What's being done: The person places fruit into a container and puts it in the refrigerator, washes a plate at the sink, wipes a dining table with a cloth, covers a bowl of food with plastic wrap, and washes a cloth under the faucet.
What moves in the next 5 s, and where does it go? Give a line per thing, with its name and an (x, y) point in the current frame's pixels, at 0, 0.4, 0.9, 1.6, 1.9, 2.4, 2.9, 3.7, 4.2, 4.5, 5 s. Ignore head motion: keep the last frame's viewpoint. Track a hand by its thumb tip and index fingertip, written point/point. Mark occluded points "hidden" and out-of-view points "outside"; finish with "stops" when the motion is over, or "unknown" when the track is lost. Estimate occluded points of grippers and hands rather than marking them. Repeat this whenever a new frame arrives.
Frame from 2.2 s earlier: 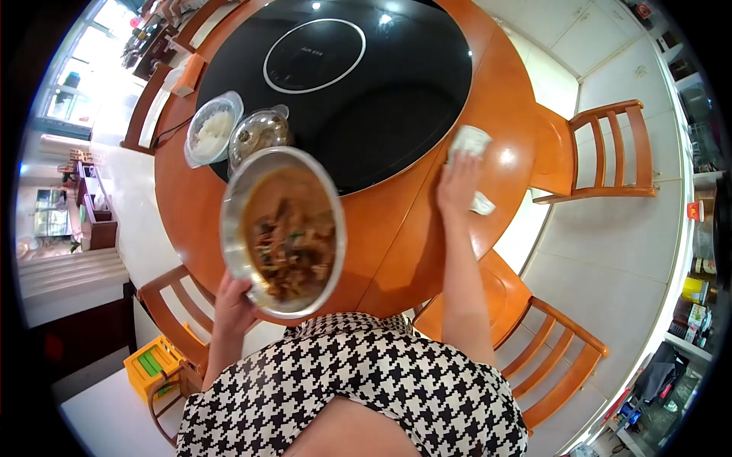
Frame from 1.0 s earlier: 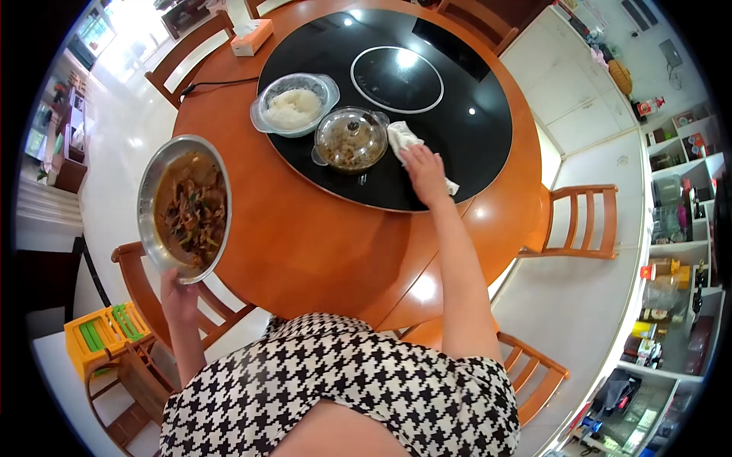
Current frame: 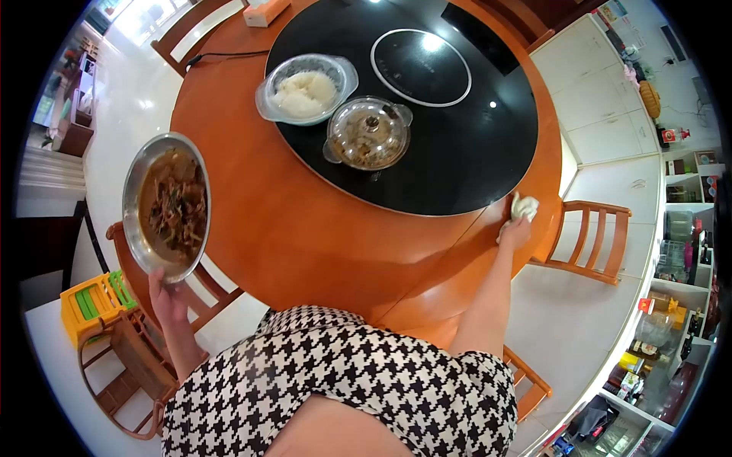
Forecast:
steel bowl of meat stew: (167, 207) (176, 193) (220, 210) (417, 371) outside outside outside outside outside outside outside
white cloth: (523, 210) (381, 217) (285, 277) (347, 398) (350, 427) (337, 448) outside outside outside outside outside
left hand: (158, 268)/(159, 260) (161, 252)/(163, 243) (191, 255)/(190, 237) (367, 353)/(383, 332) (415, 451)/(427, 440) outside outside outside outside outside outside/(543, 456)
right hand: (520, 214)/(523, 210) (376, 227)/(385, 212) (308, 292)/(302, 287) (356, 386)/(356, 392) (358, 424)/(352, 425) (346, 452)/(338, 448) outside outside outside outside outside

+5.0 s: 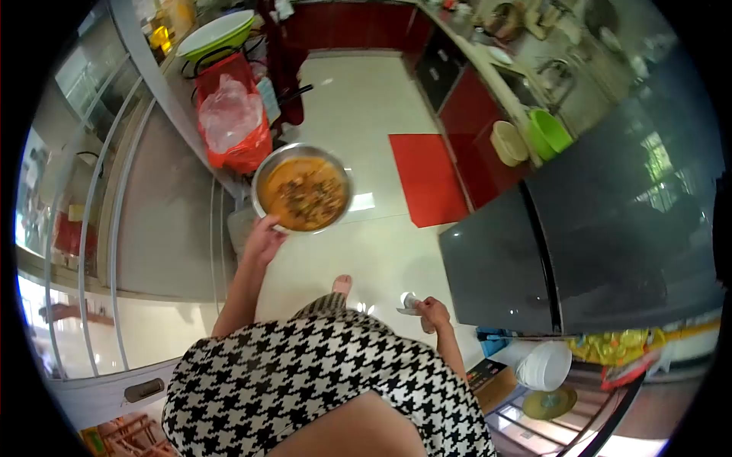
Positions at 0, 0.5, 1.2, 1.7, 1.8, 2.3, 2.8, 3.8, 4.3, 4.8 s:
steel bowl of meat stew: (302, 189) (435, 62) (485, 50) (490, 58) stops
white cloth: (412, 306) (457, 239) (491, 145) (524, 109) (541, 100) (614, 54) (637, 64) (651, 65) stops
left hand: (275, 217)/(274, 212) (391, 96)/(388, 97) (464, 65)/(461, 65) (466, 69)/(468, 70) (466, 71)/(465, 74) (465, 67)/(464, 74) (451, 81)/(450, 88) (434, 79)/(433, 84) (441, 76)/(440, 81) (446, 77)/(445, 82)
right hand: (417, 304)/(424, 309) (454, 230)/(461, 241) (497, 142)/(498, 146) (531, 111)/(535, 113) (552, 104)/(556, 104) (622, 35)/(632, 38) (642, 40)/(652, 49) (651, 44)/(658, 41) stops

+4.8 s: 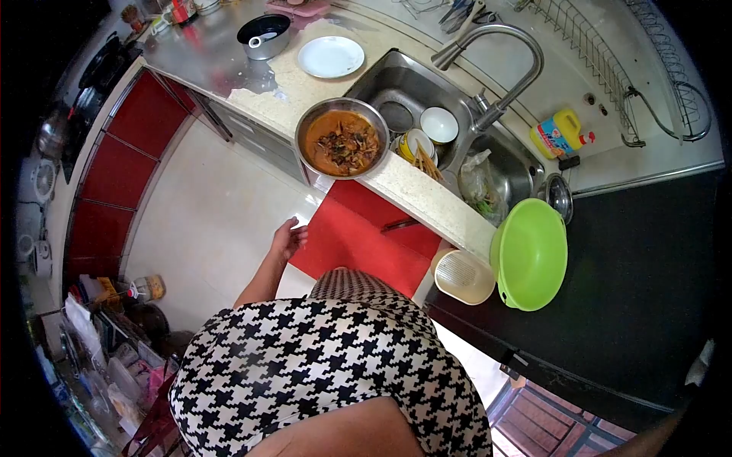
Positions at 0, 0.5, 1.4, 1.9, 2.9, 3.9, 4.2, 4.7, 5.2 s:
white cloth: hidden hidden (616, 346) (409, 282) (399, 208) (397, 166) (450, 174) (447, 127) (447, 127)
clear plastic wrap cover: hidden hidden (647, 288) (407, 232) (344, 217) (359, 192) (355, 174) (368, 178) (356, 156)
left hand: (294, 218)/(300, 223) (307, 220)/(312, 223) (367, 233)/(374, 229) (413, 236)/(424, 228) (345, 199)/(350, 217) (345, 168)/(356, 166) (354, 167)/(358, 154) (360, 167)/(367, 164) (304, 148)/(306, 146)

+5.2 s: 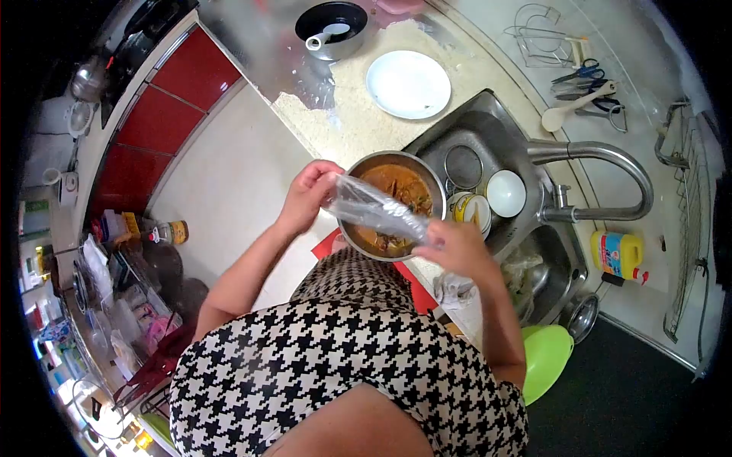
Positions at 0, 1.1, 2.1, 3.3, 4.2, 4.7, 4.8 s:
clear plastic wrap cover: (380, 211) (389, 187) (390, 194) (394, 193) (388, 194) stops
left hand: (333, 179)/(338, 176) (343, 206)/(334, 201) (357, 210)/(353, 198) (337, 227)/(342, 222) (345, 237)/(335, 221) (331, 226)/(334, 214) (330, 220)/(332, 210)
right hand: (422, 250)/(438, 244) (424, 222)/(436, 215) (425, 232)/(422, 228) (425, 260)/(415, 248) (419, 270)/(406, 251) (423, 255)/(423, 241) (439, 229)/(440, 218)

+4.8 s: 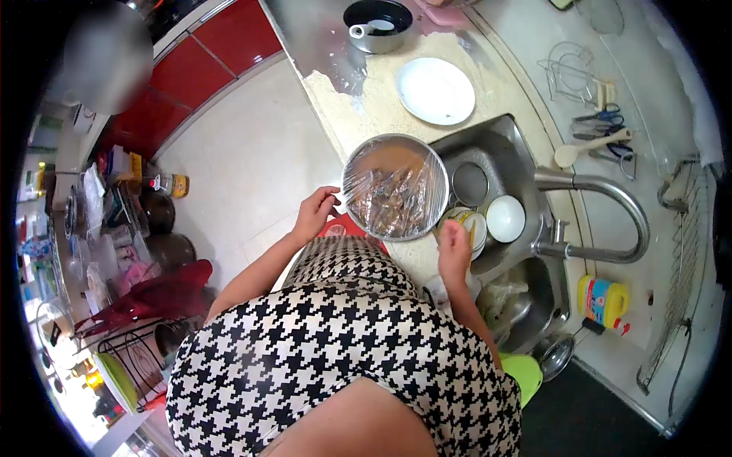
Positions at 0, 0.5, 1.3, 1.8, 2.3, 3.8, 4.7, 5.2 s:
steel bowl of meat stew: (395, 187) (364, 177) (173, 147) (285, 7) outside outside stops
clear plastic wrap cover: (395, 187) (367, 177) (177, 146) (287, 8) outside outside stops
left hand: (336, 200)/(340, 192) (321, 186)/(315, 165) (132, 192)/(148, 182) (161, 202)/(171, 197) (169, 142)/(180, 140) (253, 45)/(257, 54) (386, 69)/(391, 81) (473, 172)/(470, 179)
right hand: (439, 231)/(442, 221) (414, 203)/(419, 191) (190, 138)/(194, 145) (298, 11)/(298, 17) outside outside unknown

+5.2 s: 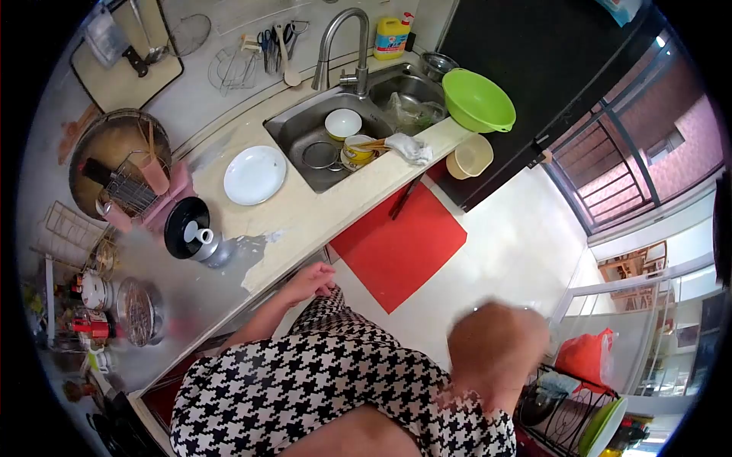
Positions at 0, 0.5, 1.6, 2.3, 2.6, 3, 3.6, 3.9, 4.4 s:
white cloth: (408, 149) (402, 145) (336, 165) (342, 150) (362, 75) (365, 43) (380, 37) stops
left hand: (331, 275)/(334, 273) (353, 187)/(358, 190) (331, 132)/(336, 134) (343, 117)/(340, 123) (378, 37)/(363, 42) (376, 5)/(368, 7) (376, 2)/(377, 2) stops
right hand: (472, 377)/(464, 356) (411, 151)/(413, 136) (421, 20)/(417, 27) (415, 13)/(411, 19) (414, 12)/(410, 17) (414, 13)/(410, 17) (412, 13)/(409, 17) (413, 14)/(410, 18) (418, 20)/(414, 22)

